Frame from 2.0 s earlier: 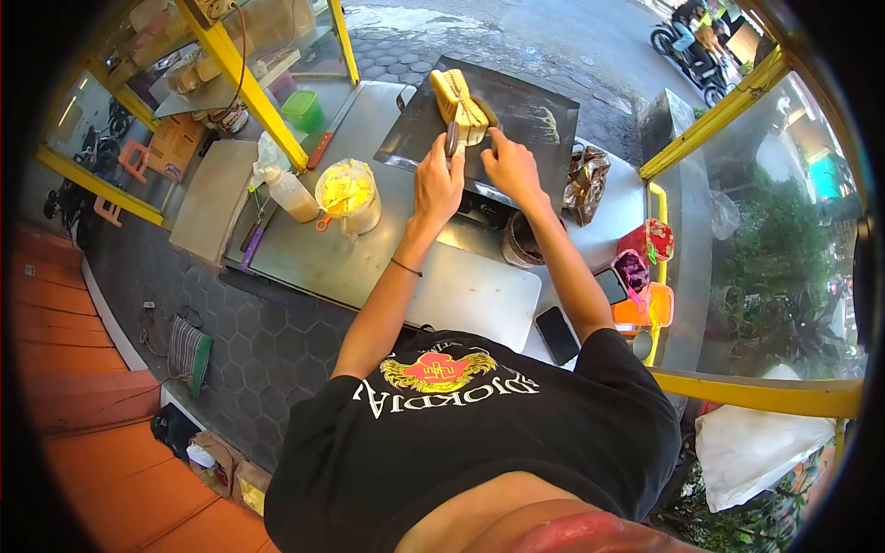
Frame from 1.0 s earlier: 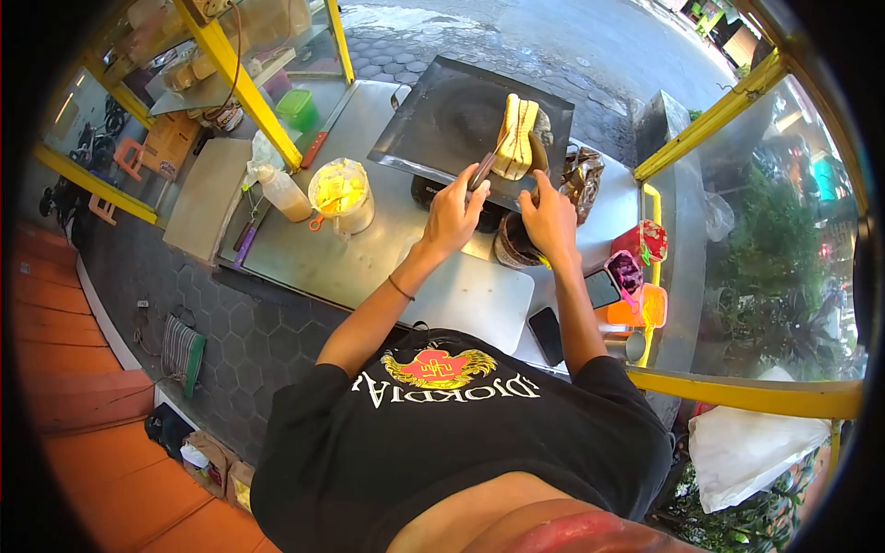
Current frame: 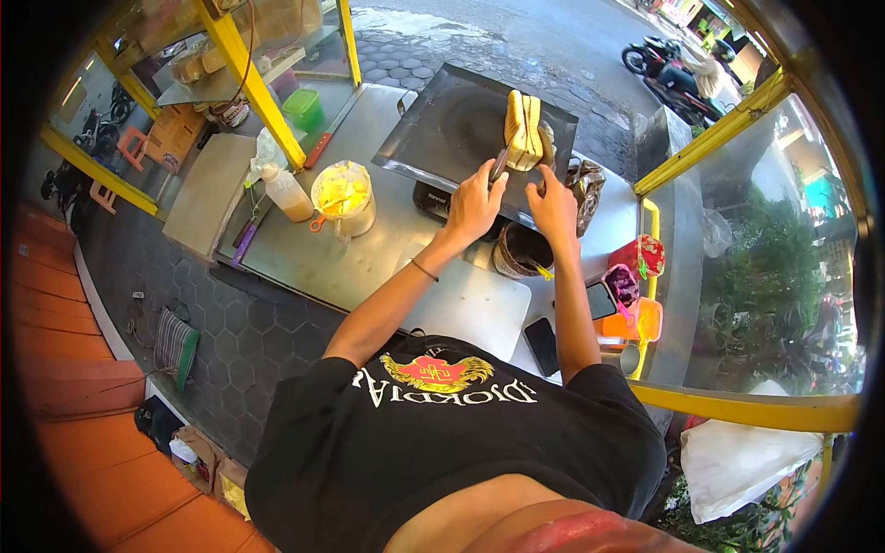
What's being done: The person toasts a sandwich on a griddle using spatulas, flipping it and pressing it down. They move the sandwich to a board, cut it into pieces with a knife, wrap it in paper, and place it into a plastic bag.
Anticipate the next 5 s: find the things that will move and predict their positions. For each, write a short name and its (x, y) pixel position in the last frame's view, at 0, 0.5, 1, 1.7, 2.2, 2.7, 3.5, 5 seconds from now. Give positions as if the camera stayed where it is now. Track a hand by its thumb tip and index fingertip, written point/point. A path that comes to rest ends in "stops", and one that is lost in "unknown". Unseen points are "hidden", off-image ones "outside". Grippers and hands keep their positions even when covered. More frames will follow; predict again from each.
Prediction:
toasted sandwich: (523, 130) (509, 142) (510, 140) (505, 132) (488, 125) (499, 141) (508, 135) (484, 121)
metal spatula with orange wooden handle: (503, 156) (462, 154) (473, 143) (464, 132) (455, 115) (448, 115) (476, 139) (465, 144)
metal spatula with dark handle: (546, 153) (548, 190) (535, 173) (528, 155) (515, 149) (550, 124) (533, 153) (518, 138)
left hand: (505, 173)/(493, 160) (447, 159)/(452, 162) (462, 146)/(467, 148) (454, 137)/(457, 140) (439, 111)/(447, 116) (405, 116)/(423, 119) (471, 153)/(472, 146) (463, 170)/(448, 170)
right hand: (531, 182)/(543, 166) (563, 201)/(559, 196) (563, 171)/(552, 170) (545, 154)/(537, 150) (542, 145)/(529, 144) (563, 156)/(567, 142) (525, 179)/(532, 162) (512, 163)/(518, 146)

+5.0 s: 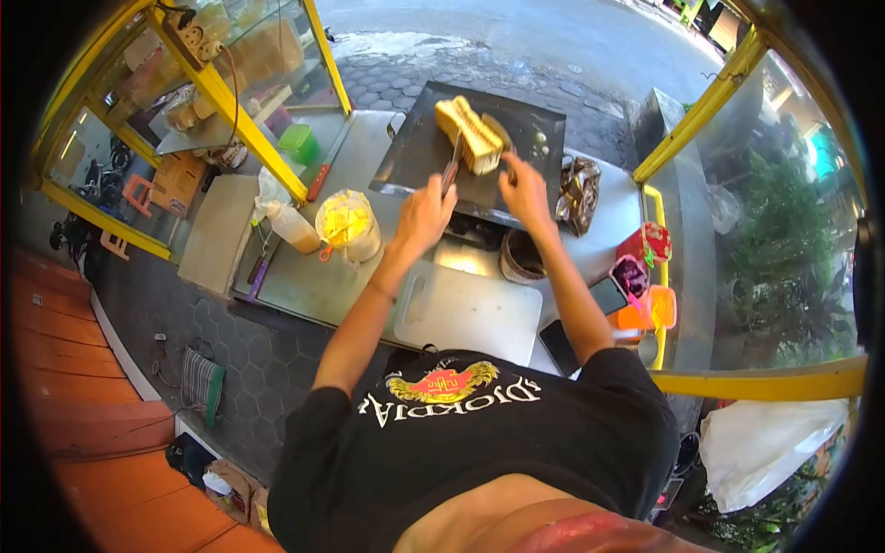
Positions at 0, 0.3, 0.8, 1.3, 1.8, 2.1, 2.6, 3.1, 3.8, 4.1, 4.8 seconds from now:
toasted sandwich: (469, 134) (517, 135) (474, 163) (487, 123) (514, 131) (494, 131) (496, 135) (496, 135) (470, 141) (470, 143) (480, 137)
metal spatula with orange wooden handle: (455, 159) (496, 162) (454, 204) (474, 155) (492, 158) (475, 155) (440, 194) stops
metal spatula with dark handle: (505, 145) (542, 152) (505, 187) (518, 142) (540, 152) (522, 151) (530, 200) (535, 187) (507, 158) (512, 153) (517, 146)
left hand: (454, 185)/(441, 187) (492, 183)/(477, 182) (446, 243)/(432, 241) (469, 180)/(455, 181) (482, 184)/(467, 184) (467, 180)/(453, 182) (410, 211)/(425, 220) (392, 300)/(405, 314) (376, 436)/(379, 441) (334, 419)/(339, 424) (376, 361)/(374, 374)
right hand: (503, 171)/(506, 153) (535, 175)/(540, 159) (502, 218)/(507, 196) (513, 161)/(518, 145) (530, 176)/(537, 160) (516, 175)/(523, 159) (556, 204)/(552, 202) (552, 187)/(549, 185) (501, 176)/(500, 160) (509, 179)/(502, 161) (526, 192)/(514, 167)

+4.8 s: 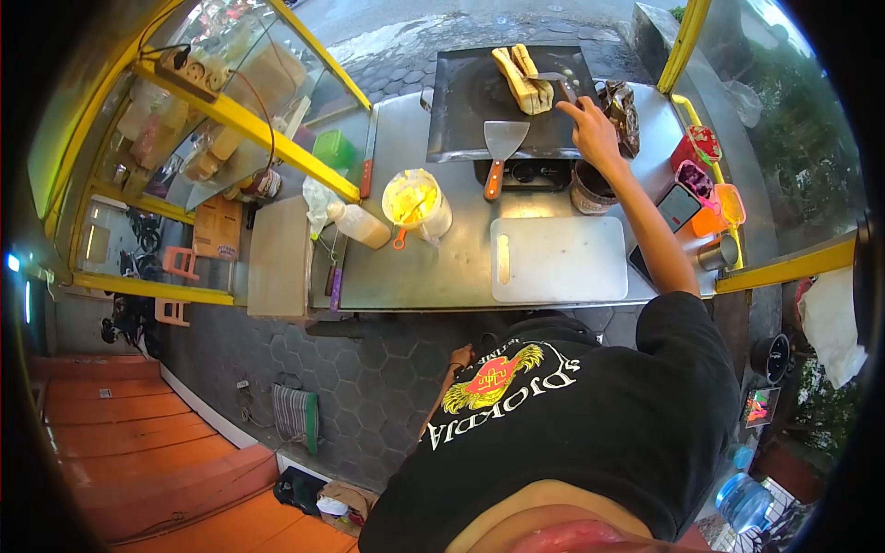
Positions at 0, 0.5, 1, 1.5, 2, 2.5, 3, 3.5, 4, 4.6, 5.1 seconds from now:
metal spatula with orange wooden handle: (501, 152) (501, 152) (501, 152) (501, 154) (496, 106) (495, 117) (494, 109) (494, 103) (496, 100) (466, 109) (484, 106)
metal spatula with dark handle: (556, 80) (557, 78) (563, 77) (575, 89) (573, 89) (579, 105) (563, 93) (557, 99) (568, 107) (581, 58) (581, 97)
left hand: (473, 336)/(474, 349) (467, 328)/(474, 337) (470, 319)/(471, 333) (476, 173)/(503, 180) (502, 123)/(497, 136) (492, 125)/(490, 140) (491, 116)/(491, 133) (498, 121)/(492, 132) (494, 116)/(491, 130) (459, 121)/(465, 138) (486, 117)/(488, 133)
right hand: (579, 121)/(560, 101) (583, 122)/(564, 101) (580, 112)/(571, 95) (584, 112)/(580, 98) (582, 111)/(579, 97) (594, 125)/(589, 115) (579, 86)/(570, 92) (579, 87)/(570, 94) (569, 129)/(571, 117) (594, 76)/(588, 69) (599, 95)/(594, 98)

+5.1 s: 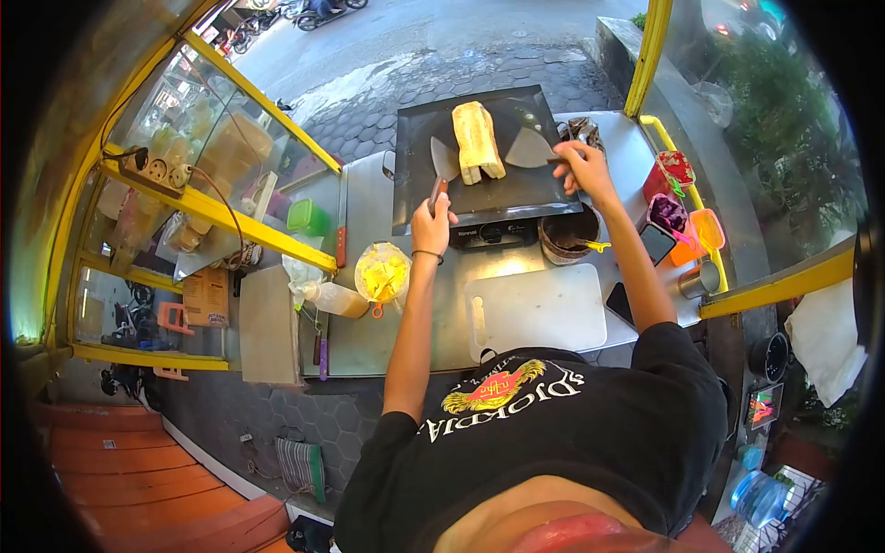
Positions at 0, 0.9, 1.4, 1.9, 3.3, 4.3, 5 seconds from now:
metal spatula with orange wooden handle: (442, 171) (456, 271) (460, 295) (455, 298) (440, 300) (433, 308) (444, 282)
metal spatula with dark handle: (539, 152) (520, 109) (518, 105) (512, 90) (441, 112) (505, 105) (497, 98)
left hand: (443, 188)/(448, 202) (450, 309)/(463, 319) (452, 335)/(464, 343) (446, 338)/(460, 346) (438, 342)/(454, 347) (436, 347)/(453, 349) (441, 324)/(459, 328)
right hand: (558, 148)/(554, 150) (529, 92)/(526, 110) (528, 99)/(526, 105) (558, 93)/(547, 91) (466, 121)/(461, 113) (506, 93)/(509, 94) (502, 96)/(503, 92)

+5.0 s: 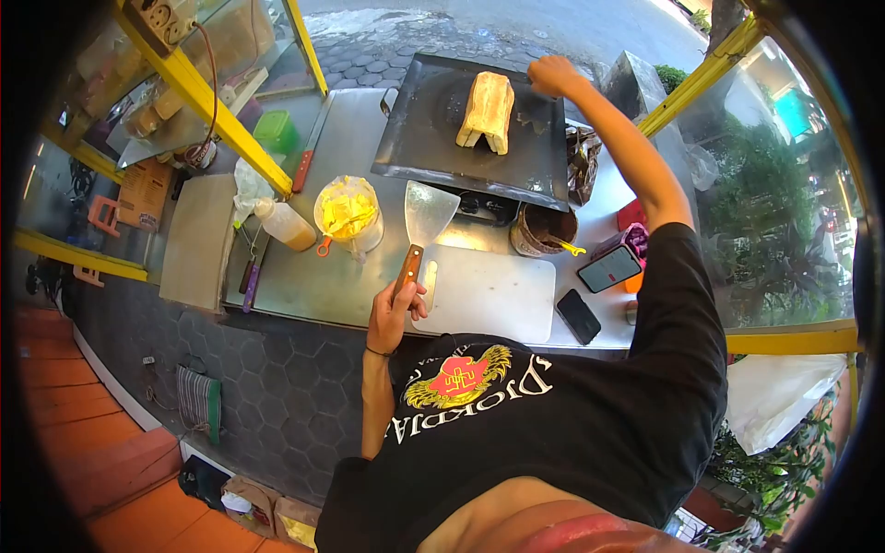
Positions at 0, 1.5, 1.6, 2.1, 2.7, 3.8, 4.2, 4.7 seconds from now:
toasted sandwich: (487, 112) (543, 130) (537, 126) (462, 107) (485, 134) (521, 106) (495, 130) (475, 93)
metal spatula with orange wooden handle: (422, 235) (521, 154) (516, 152) (456, 136) (475, 176) (505, 128) (484, 161) (468, 120)
metal spatula with dark handle: (527, 80) (576, 128) (569, 124) (497, 100) (529, 121) (557, 115) (533, 138) (510, 100)
left hand: (408, 279)/(422, 289) (532, 169)/(515, 177) (524, 165)/(506, 173) (472, 156)/(453, 169) (469, 199)/(469, 216) (513, 145)/(494, 155) (493, 190)/(470, 200) (481, 140)/(461, 151)
right hand: (533, 80)/(535, 77) (576, 128)/(578, 131) (569, 123)/(571, 127) (503, 101)/(504, 101) (558, 136)/(552, 131) (566, 126)/(565, 127) (546, 155)/(544, 154) (519, 108)/(518, 108)

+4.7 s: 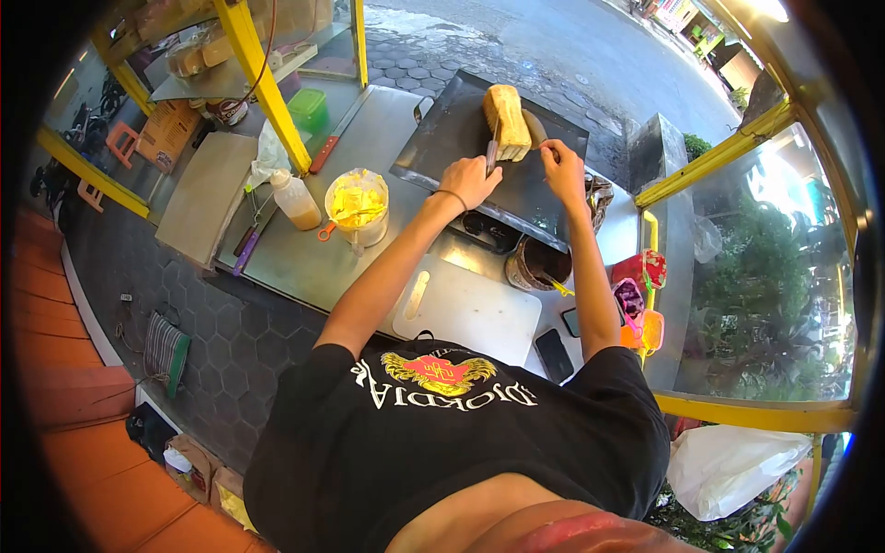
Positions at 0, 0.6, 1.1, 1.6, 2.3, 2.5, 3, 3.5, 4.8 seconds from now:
toasted sandwich: (506, 122) (538, 163) (502, 141) (513, 132) (521, 136) stops
metal spatula with orange wooden handle: (494, 145) (495, 151) (447, 161) (494, 146) (459, 178) stops
metal spatula with dark handle: (538, 135) (561, 194) (568, 127) (552, 161) (547, 204) stops
left hand: (501, 167)/(480, 173) (481, 162)/(467, 174) (436, 181)/(432, 200) (502, 161)/(484, 175) (459, 220)/(455, 233) (468, 233)/(465, 245) (480, 225)/(463, 231) (481, 227)/(464, 231) (479, 220)/(471, 234)
right hand: (544, 145)/(543, 145) (569, 200)/(567, 206) (587, 148)/(581, 147) (558, 186)/(557, 182) (569, 221)/(564, 217) (565, 223)/(563, 217) (571, 230)/(569, 221) stops

